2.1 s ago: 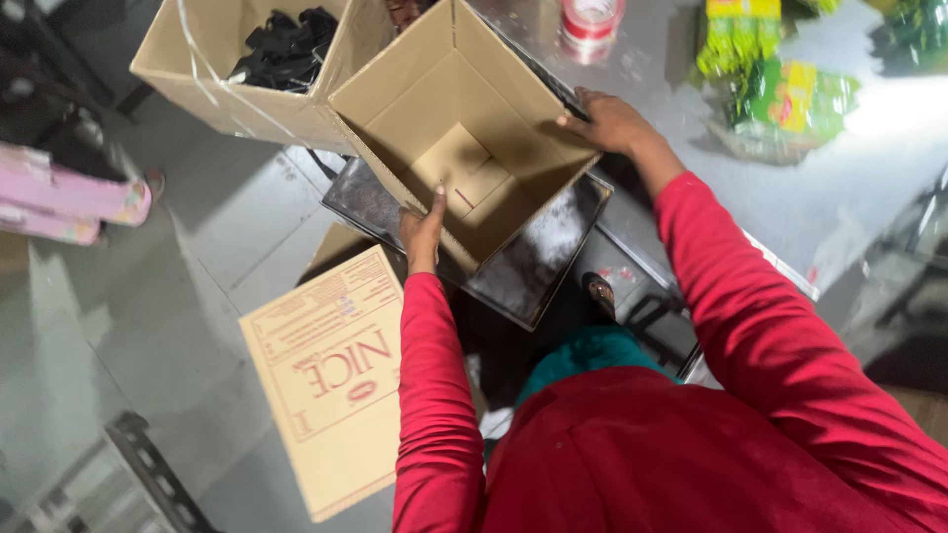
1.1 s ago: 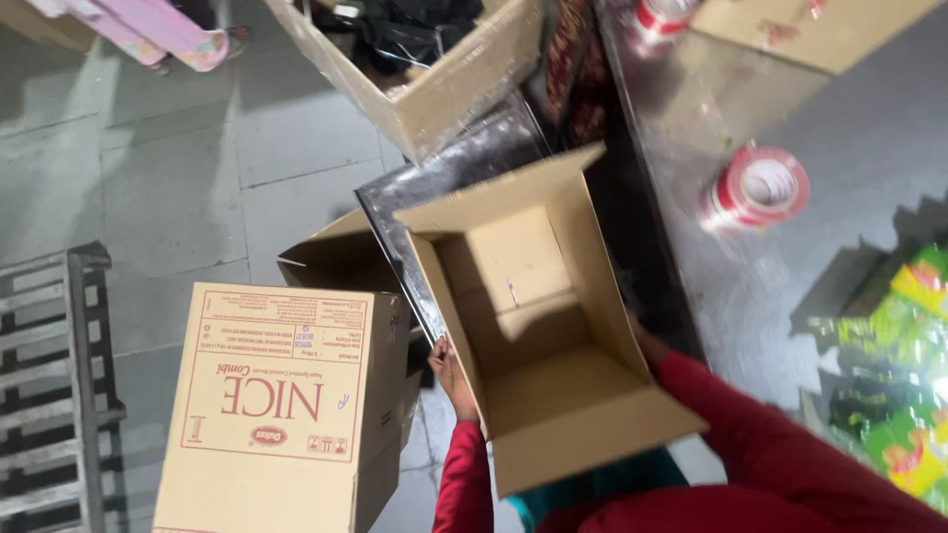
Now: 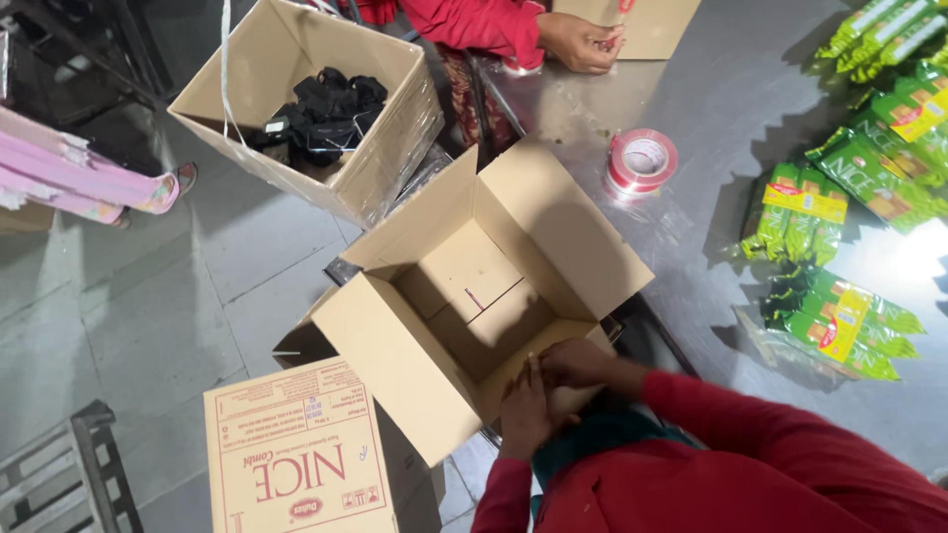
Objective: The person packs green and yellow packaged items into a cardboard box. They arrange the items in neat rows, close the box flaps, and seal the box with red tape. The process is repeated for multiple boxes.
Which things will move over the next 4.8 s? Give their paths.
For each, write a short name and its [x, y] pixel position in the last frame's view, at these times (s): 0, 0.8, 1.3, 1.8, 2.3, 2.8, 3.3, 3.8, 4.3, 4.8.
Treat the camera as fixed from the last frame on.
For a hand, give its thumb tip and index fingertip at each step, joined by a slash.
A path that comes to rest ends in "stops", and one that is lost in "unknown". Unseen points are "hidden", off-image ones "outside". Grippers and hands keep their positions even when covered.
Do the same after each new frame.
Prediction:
open cardboard box: [477, 303] [463, 299] [476, 297] [509, 310] stops
red tape roll: [641, 161] [614, 130] [648, 161] stops
green and yellow biscuit bundle: [797, 215] [797, 215] [797, 215] [797, 215] [797, 215] [797, 215] [803, 309] [819, 318] [813, 308] [850, 361]
green and yellow biscuit bundle: [844, 321] [844, 321] [844, 321] [844, 321] [844, 321] [844, 321] [844, 321] [904, 374] [909, 420] [882, 440]
green and yellow biscuit bundle: hidden hidden hidden hidden hidden hidden outside [934, 334] stops
left hand: [567, 403]/[526, 353] [526, 389]/[511, 372] [555, 382]/[536, 366] outside [861, 259]/[896, 252] [855, 340]/[878, 337] [745, 315]/[732, 257] [773, 339]/[733, 272] [776, 335]/[765, 276] [786, 370]/[767, 317]
right hand: [555, 384]/[546, 373] [603, 161]/[604, 153] [727, 186]/[709, 182] outside outside outside outside [847, 408]/[904, 410] [802, 457]/[834, 424] [846, 453]/[879, 471]

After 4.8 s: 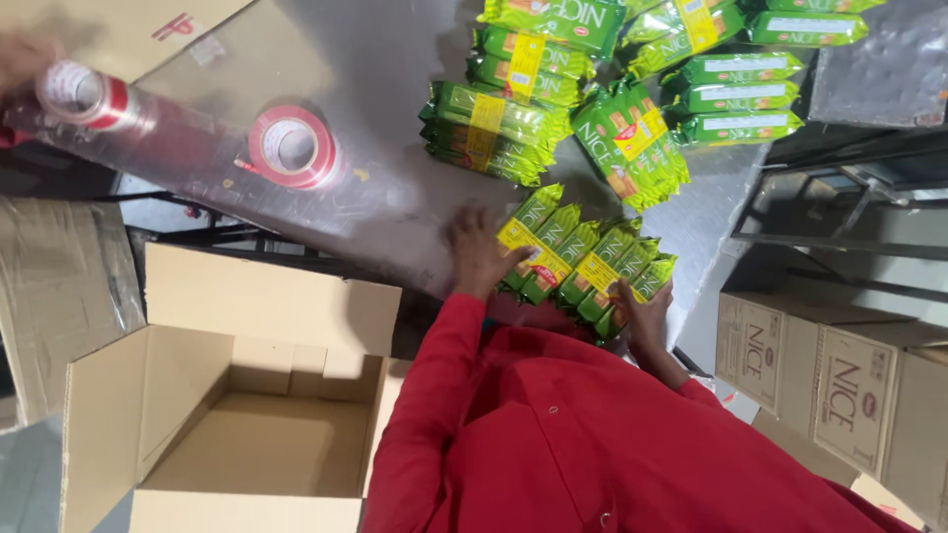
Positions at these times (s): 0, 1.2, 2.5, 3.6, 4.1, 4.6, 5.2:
green and yellow biscuit bundle: [545, 244] [294, 356] [292, 331] stops
green and yellow biscuit bundle: [619, 278] [306, 324] [299, 290] stops
green and yellow biscuit bundle: [489, 133] hidden [404, 227] [469, 179] [124, 406] [193, 326] [235, 320]
green and yellow biscuit bundle: [529, 67] hidden [458, 76] [568, 173] [269, 248] [199, 281] [235, 291]
left hand: [533, 251]/[491, 211] [340, 350]/[303, 371] [463, 247]/[426, 170] [471, 192]/[439, 136] [180, 395]/[129, 428] [204, 333]/[175, 364] [206, 340]/[195, 353]
right hand: [622, 280]/[659, 269] [333, 305]/[301, 283] [442, 122]/[433, 64] [585, 179]/[582, 175] [297, 265]/[276, 237] [206, 303]/[169, 269] [204, 307]/[201, 292]

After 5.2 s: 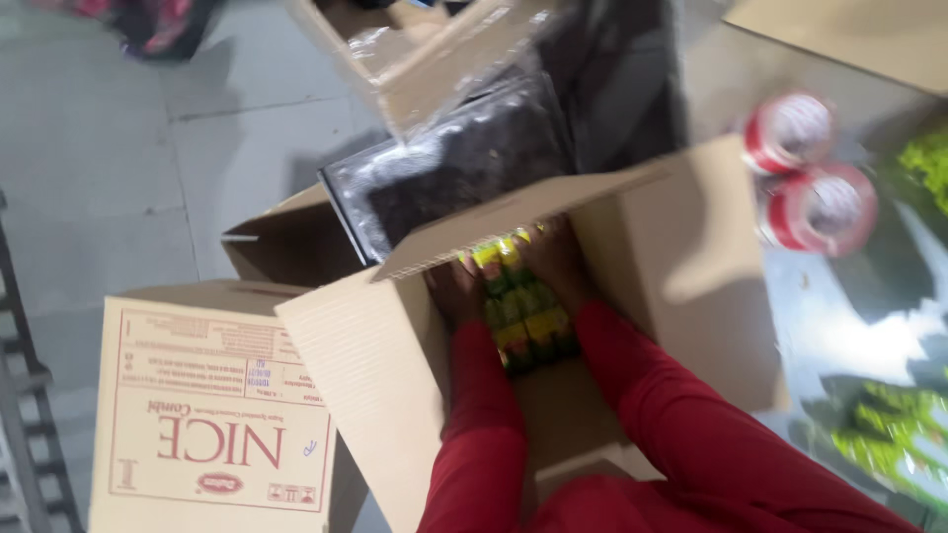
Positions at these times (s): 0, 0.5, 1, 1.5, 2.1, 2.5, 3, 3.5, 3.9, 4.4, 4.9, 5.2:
green and yellow biscuit bundle: [489, 259] [557, 270] [557, 270] [557, 270] [557, 270] [557, 270] hidden hidden hidden hidden hidden hidden
green and yellow biscuit bundle: [521, 247] [528, 210] [528, 210] [528, 210] [528, 210] [528, 210] hidden hidden hidden hidden hidden hidden
green and yellow biscuit bundle: hidden outside [875, 333] [837, 363] [825, 417] [875, 506] [504, 307] [510, 329] [496, 335] [596, 378] stops
green and yellow biscuit bundle: hidden outside [880, 468] [931, 475] [913, 441] outside [579, 316] [560, 315] [565, 337] [665, 369] stops
green and yellow biscuit bundle: hidden hidden hidden hidden hidden hidden hidden hidden hidden [907, 380] [864, 379] [846, 413]
green and yellow biscuit bundle: hidden hidden hidden hidden hidden hidden hidden [790, 449] [790, 449] [827, 498] [825, 531] [850, 508]
left hand: [471, 255]/[443, 246] [765, 332]/[769, 287] [823, 355]/[862, 299] [854, 368]/[827, 310] [813, 399]/[798, 349] [842, 504]/[819, 417] [529, 334]/[468, 316] [510, 343]/[483, 312] [506, 320]/[476, 304] [899, 340]/outside [812, 369]/[858, 349] [826, 414]/[809, 376]
right hand: [514, 243]/[522, 230] [865, 460]/outside [811, 466]/[863, 443] [917, 472]/outside [903, 445]/[923, 413] outside/[893, 530] [573, 349]/[624, 299] [568, 327]/[583, 294] [580, 394]/[583, 363] [763, 483]/[817, 446] outside/[783, 466] [811, 513]/[847, 461]

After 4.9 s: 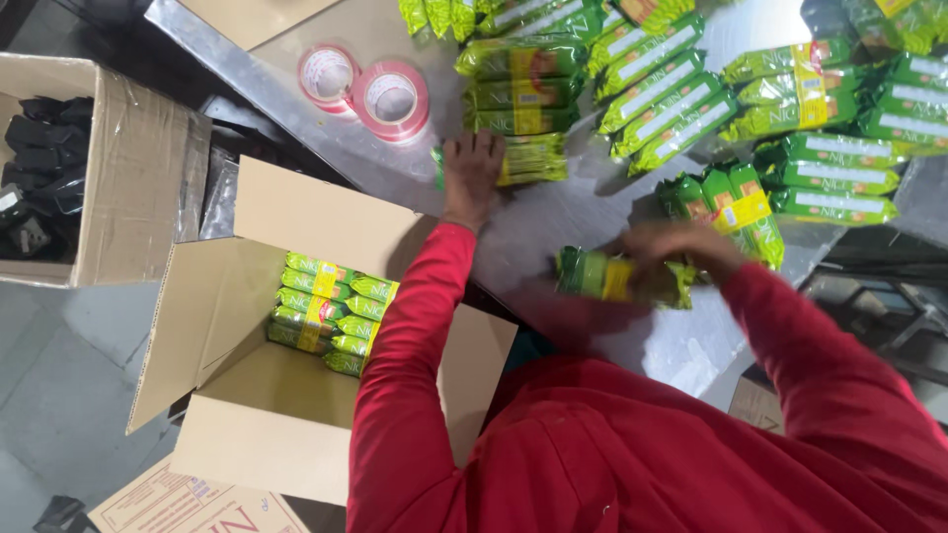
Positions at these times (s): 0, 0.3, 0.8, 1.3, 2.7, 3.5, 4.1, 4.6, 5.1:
green and yellow biscuit bundle: [511, 158] [536, 187] [578, 232] [552, 264] [308, 341] [281, 313] stops
green and yellow biscuit bundle: [622, 275] [621, 241] [627, 315] [700, 222] [306, 296] [292, 261] stops
green and yellow biscuit bundle: hidden hidden hidden hidden hidden [520, 77] [512, 202] [552, 274] [299, 350]
green and yellow biscuit bundle: hidden hidden hidden hidden hidden [598, 8] [636, 230] [640, 275] [452, 212]
left hand: [499, 180]/[499, 138] [536, 200]/[515, 182] [567, 239]/[543, 215] [532, 338]/[491, 271] [309, 341]/[299, 358] [501, 74]/[475, 77] [516, 208]/[458, 184] [556, 269]/[530, 225] [332, 367]/[266, 335]
right hand: [630, 293]/[593, 247] [615, 269]/[611, 201] [688, 312]/[703, 315] [716, 279]/[730, 234] [336, 331]/[305, 313] [607, 6]/outside [667, 264]/[655, 252] [649, 293]/[669, 285] [465, 284]/[484, 213]

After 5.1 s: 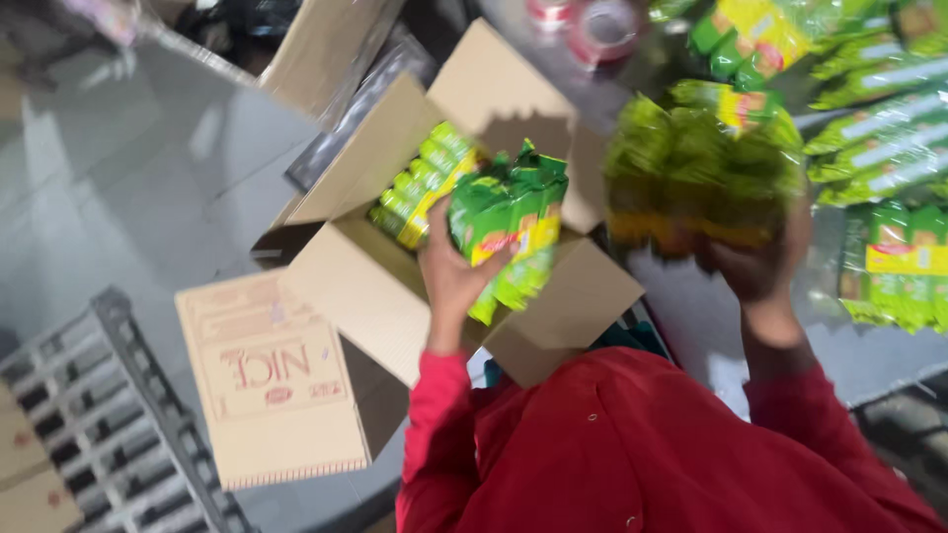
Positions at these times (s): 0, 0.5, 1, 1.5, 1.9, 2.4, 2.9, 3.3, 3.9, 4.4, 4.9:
green and yellow biscuit bundle: [508, 222] [443, 252] [449, 258] [468, 235] [468, 235] [468, 235] [468, 235] [468, 235] hidden hidden hidden
green and yellow biscuit bundle: [704, 170] [455, 201] [480, 211] [510, 191] [510, 191] [510, 191] [510, 191] [510, 191] hidden hidden hidden
green and yellow biscuit bundle: [711, 129] [711, 129] [711, 129] [678, 129] [712, 232] [750, 238] [766, 249] [857, 224] [415, 134] [437, 170] [440, 139]
green and yellow biscuit bundle: hidden [726, 17] [726, 17] [726, 17] [741, 39] [681, 125] [712, 185] [802, 131] [382, 200] [402, 214] [405, 196]
left hand: [530, 250]/[486, 195] [484, 267]/[485, 246] [461, 265]/[437, 247] [553, 170]/[537, 146] [751, 89]/[713, 0] [698, 164]/[691, 75] [724, 192]/[674, 143] [748, 195]/[724, 97] [402, 204]/[371, 219] [407, 211]/[377, 203] [410, 209]/[386, 235]
right hand: [694, 235]/[764, 180] [456, 209]/[441, 154] [475, 242]/[450, 216] [667, 134]/[680, 94] [708, 256]/[724, 197] [730, 266]/[803, 228] [783, 250]/[806, 248] [840, 234]/[875, 198] [407, 153]/[412, 100] [421, 175]/[403, 144] [431, 176]/[412, 153]

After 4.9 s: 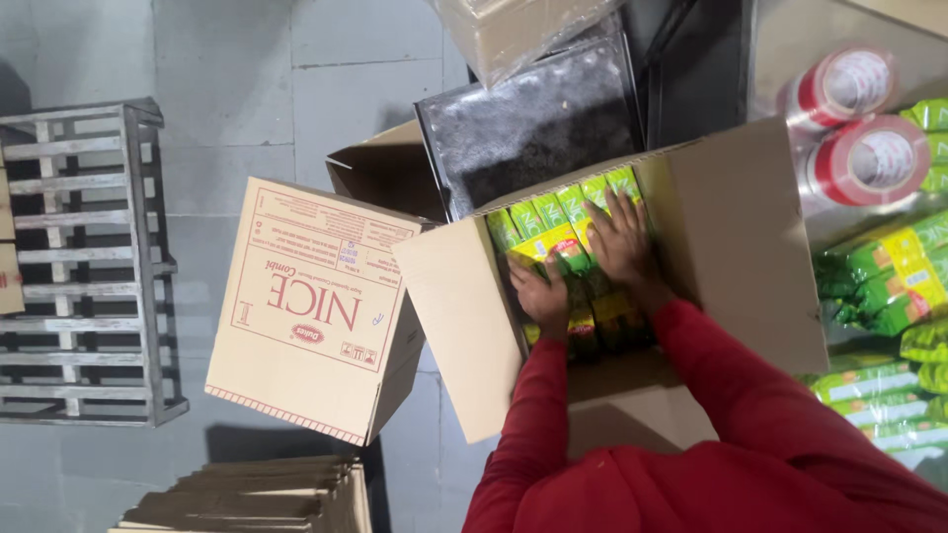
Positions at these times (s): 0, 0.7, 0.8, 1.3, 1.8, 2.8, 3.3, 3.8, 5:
green and yellow biscuit bundle: [536, 237] [542, 230] [526, 225] [523, 208] [547, 222] stops
green and yellow biscuit bundle: [889, 274] [889, 274] [889, 274] [889, 274] [889, 274] [886, 387] [900, 398] [545, 294] [605, 315]
green and yellow biscuit bundle: hidden hidden hidden hidden outside [880, 527] outside [616, 280] [652, 296]
green and yellow biscuit bundle: [877, 403] [877, 403] [877, 403] [877, 403] [877, 403] [877, 403] [877, 403] [877, 403] [818, 426]
left hand: [548, 264]/[504, 267] [527, 271]/[504, 249] [515, 261]/[495, 244] [545, 237]/[513, 206] [947, 348]/outside [893, 390]/[874, 341] [848, 448]/[813, 362] [551, 311]/[530, 281] [922, 342]/[890, 312]
right hand: [587, 247]/[586, 217] [554, 269]/[582, 233] [539, 260]/[571, 220] [541, 260]/[539, 224] [920, 399]/outside [943, 519]/[903, 502] outside/[871, 517] [624, 284]/[642, 228] [784, 458]/[841, 437]

